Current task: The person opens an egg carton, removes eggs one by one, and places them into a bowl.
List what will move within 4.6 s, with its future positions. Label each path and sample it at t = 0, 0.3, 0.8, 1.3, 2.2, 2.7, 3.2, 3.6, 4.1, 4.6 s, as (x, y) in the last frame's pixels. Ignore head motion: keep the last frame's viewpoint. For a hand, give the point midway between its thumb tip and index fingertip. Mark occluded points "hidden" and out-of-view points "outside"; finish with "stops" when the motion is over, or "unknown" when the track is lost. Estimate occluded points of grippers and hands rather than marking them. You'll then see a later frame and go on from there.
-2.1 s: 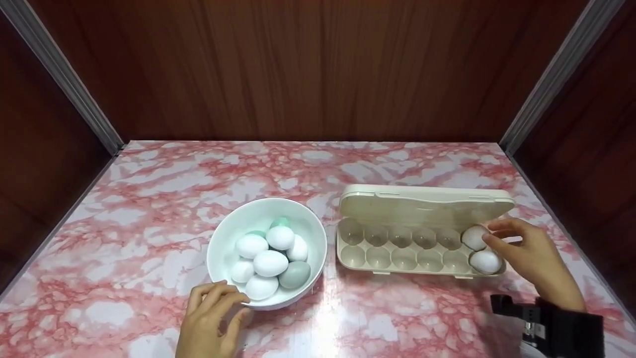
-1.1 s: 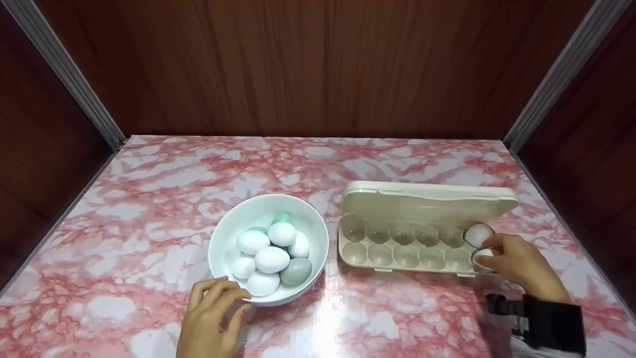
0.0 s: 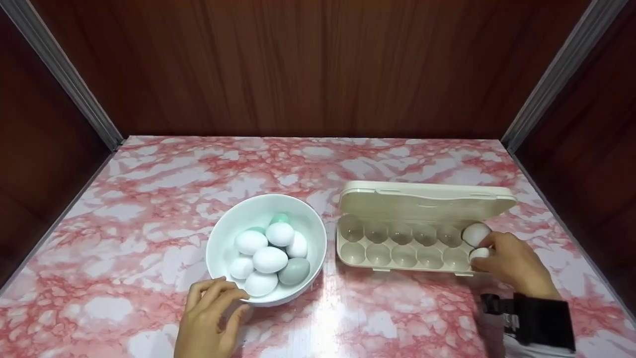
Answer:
white egg: (481, 257) (482, 254) (483, 252) (483, 248) (462, 241) (445, 240) (411, 242) (373, 232) (334, 219) (300, 203)
right hand: (481, 255) (481, 250) (481, 246) (483, 242) (462, 232) (446, 235) (412, 236) (375, 226) (336, 215) (299, 202)

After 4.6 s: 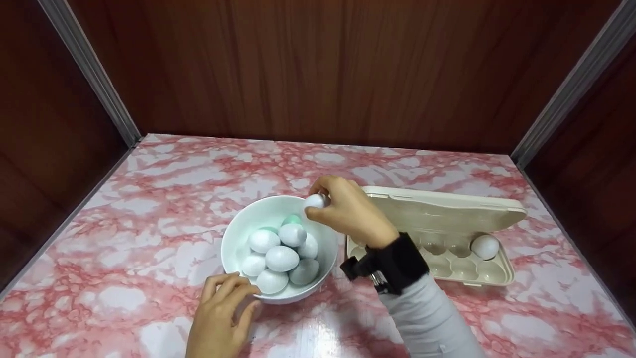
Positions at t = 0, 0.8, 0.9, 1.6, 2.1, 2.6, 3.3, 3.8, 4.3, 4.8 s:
white egg: (316, 204) (259, 191) (252, 192) hidden hidden hidden (238, 247) (245, 248) stops
right hand: (314, 203) (260, 192) (256, 192) (231, 227) (239, 242) (238, 249) (249, 247) (253, 230) (299, 202) (351, 197)

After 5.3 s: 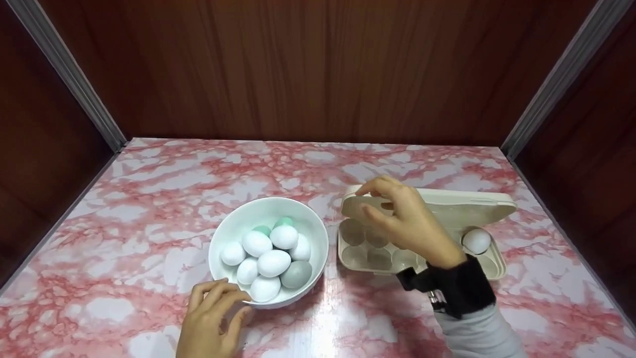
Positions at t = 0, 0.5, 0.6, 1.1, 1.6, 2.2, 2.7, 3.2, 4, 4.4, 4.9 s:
white egg: (476, 241) (476, 241) (476, 241) (476, 241) (477, 238) (477, 236) (474, 237) (475, 237) (476, 235) (475, 233) (468, 230)
beige plastic egg carton: (424, 233) (424, 227) (422, 222) (417, 209) (420, 224) (424, 230) stops
right hand: (364, 200) (384, 212) (389, 214) (422, 220) (455, 224) (483, 229) (480, 231) (481, 229) (481, 230) (481, 226) (475, 222)

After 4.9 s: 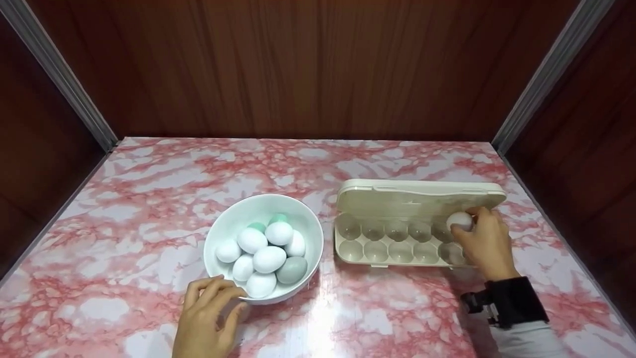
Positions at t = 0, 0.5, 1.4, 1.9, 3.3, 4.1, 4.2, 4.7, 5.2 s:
white egg: (459, 223) (439, 221) (386, 227) (350, 227) (288, 202) (242, 205) (236, 207) (220, 219) (222, 222)
right hand: (467, 216) (443, 214) (389, 222) (354, 224) (291, 200) (247, 206) (241, 209) (232, 217) (234, 217)

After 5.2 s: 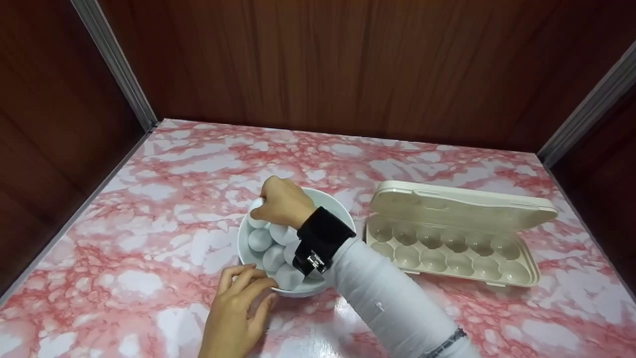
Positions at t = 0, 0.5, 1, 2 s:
right hand: (270, 207) (272, 209) (275, 211) (285, 200)

